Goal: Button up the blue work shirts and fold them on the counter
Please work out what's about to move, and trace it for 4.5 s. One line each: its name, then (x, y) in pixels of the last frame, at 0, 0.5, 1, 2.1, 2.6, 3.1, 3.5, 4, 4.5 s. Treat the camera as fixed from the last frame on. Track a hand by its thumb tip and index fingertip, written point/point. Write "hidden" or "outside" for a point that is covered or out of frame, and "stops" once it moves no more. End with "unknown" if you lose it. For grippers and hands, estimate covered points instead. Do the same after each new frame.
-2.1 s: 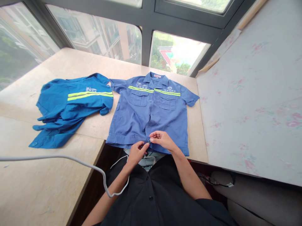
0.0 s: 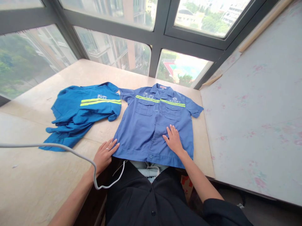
left hand: (108, 154)/(121, 144) (118, 151)/(123, 141) (151, 140)/(153, 139) (153, 137)/(154, 138) (155, 135)/(153, 136) (155, 134)/(154, 135) (156, 134)/(154, 135) (156, 138)/(156, 136) (154, 141)/(154, 133)
right hand: (164, 136)/(166, 127) (167, 135)/(168, 129) (162, 140)/(150, 133) (156, 138)/(155, 140) (158, 139)/(155, 140) (157, 139)/(155, 140) (156, 140)/(155, 140) (156, 139)/(155, 139) (156, 139)/(153, 134)

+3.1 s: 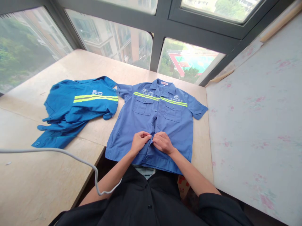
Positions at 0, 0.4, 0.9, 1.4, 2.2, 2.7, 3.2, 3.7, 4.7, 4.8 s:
left hand: (152, 136)/(150, 137) (152, 136)/(151, 137) (152, 141)/(153, 138) (150, 143)/(151, 134) stops
right hand: (154, 141)/(152, 142) (153, 142)/(152, 142) (153, 141)/(152, 141) (153, 141)/(150, 136) (153, 141)/(150, 133) (153, 141)/(150, 133) (156, 140)/(151, 133) (156, 140)/(151, 134) (154, 142)/(149, 136) (154, 142)/(150, 138)

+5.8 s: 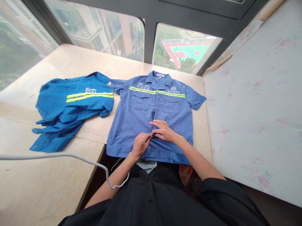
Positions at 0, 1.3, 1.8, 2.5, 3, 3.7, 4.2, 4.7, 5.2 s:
left hand: (151, 137)/(153, 136) (150, 137)/(153, 136) (150, 137)/(152, 135) (151, 136)/(151, 133) (150, 135)/(150, 133) (149, 133)/(149, 131) (152, 127)/(150, 131) (150, 133)/(149, 136) (152, 129)/(152, 122)
right hand: (155, 134)/(152, 134) (155, 133)/(151, 134) (155, 131)/(151, 133) (154, 131)/(151, 132) (158, 129)/(158, 124) (152, 134)/(152, 136) stops

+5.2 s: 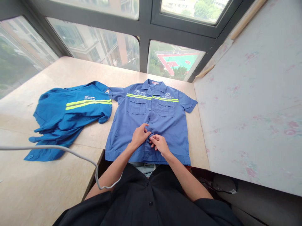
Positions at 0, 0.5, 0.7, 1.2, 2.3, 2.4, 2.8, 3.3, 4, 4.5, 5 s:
left hand: (150, 132)/(149, 126) (147, 142)/(146, 142) (144, 142)/(143, 138) (130, 148)/(127, 137) (101, 146)/(98, 151) (101, 147)/(100, 149) (111, 155)/(105, 151) (115, 158)/(110, 164) (139, 159)/(135, 167) (144, 159)/(139, 168) (141, 167)/(140, 182)
right hand: (149, 138)/(150, 140) (153, 138)/(151, 138) (155, 138)/(154, 131) (165, 145)/(168, 134) (154, 125)/(146, 120) (154, 124)/(147, 118) (154, 123)/(148, 124) (153, 124)/(152, 124) (154, 122)/(152, 122) (154, 121)/(151, 122) (155, 124)/(150, 125)

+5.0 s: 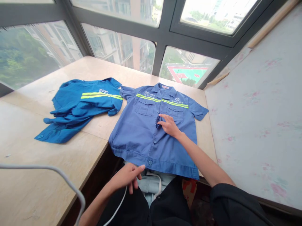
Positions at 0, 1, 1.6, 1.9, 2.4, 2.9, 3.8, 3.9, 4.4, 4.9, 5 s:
left hand: (145, 164)/(141, 181) (152, 126)/(153, 127) (157, 124)/(158, 124) (159, 122)/(157, 122) (159, 122)/(157, 122) (159, 121)/(157, 121) (159, 121)/(157, 122) (159, 121)/(157, 121) (159, 120)/(157, 121) (160, 123)/(157, 123) (160, 126)/(158, 123)

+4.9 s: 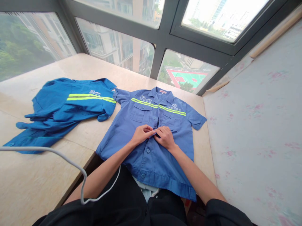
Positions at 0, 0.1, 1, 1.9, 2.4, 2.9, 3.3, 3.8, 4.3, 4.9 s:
left hand: (155, 132)/(153, 131) (155, 135)/(153, 132) (150, 136)/(153, 134) (153, 136)/(153, 134) (151, 136)/(153, 134) (151, 136)/(153, 135) (151, 136)/(153, 135) (151, 136)/(154, 136) stops

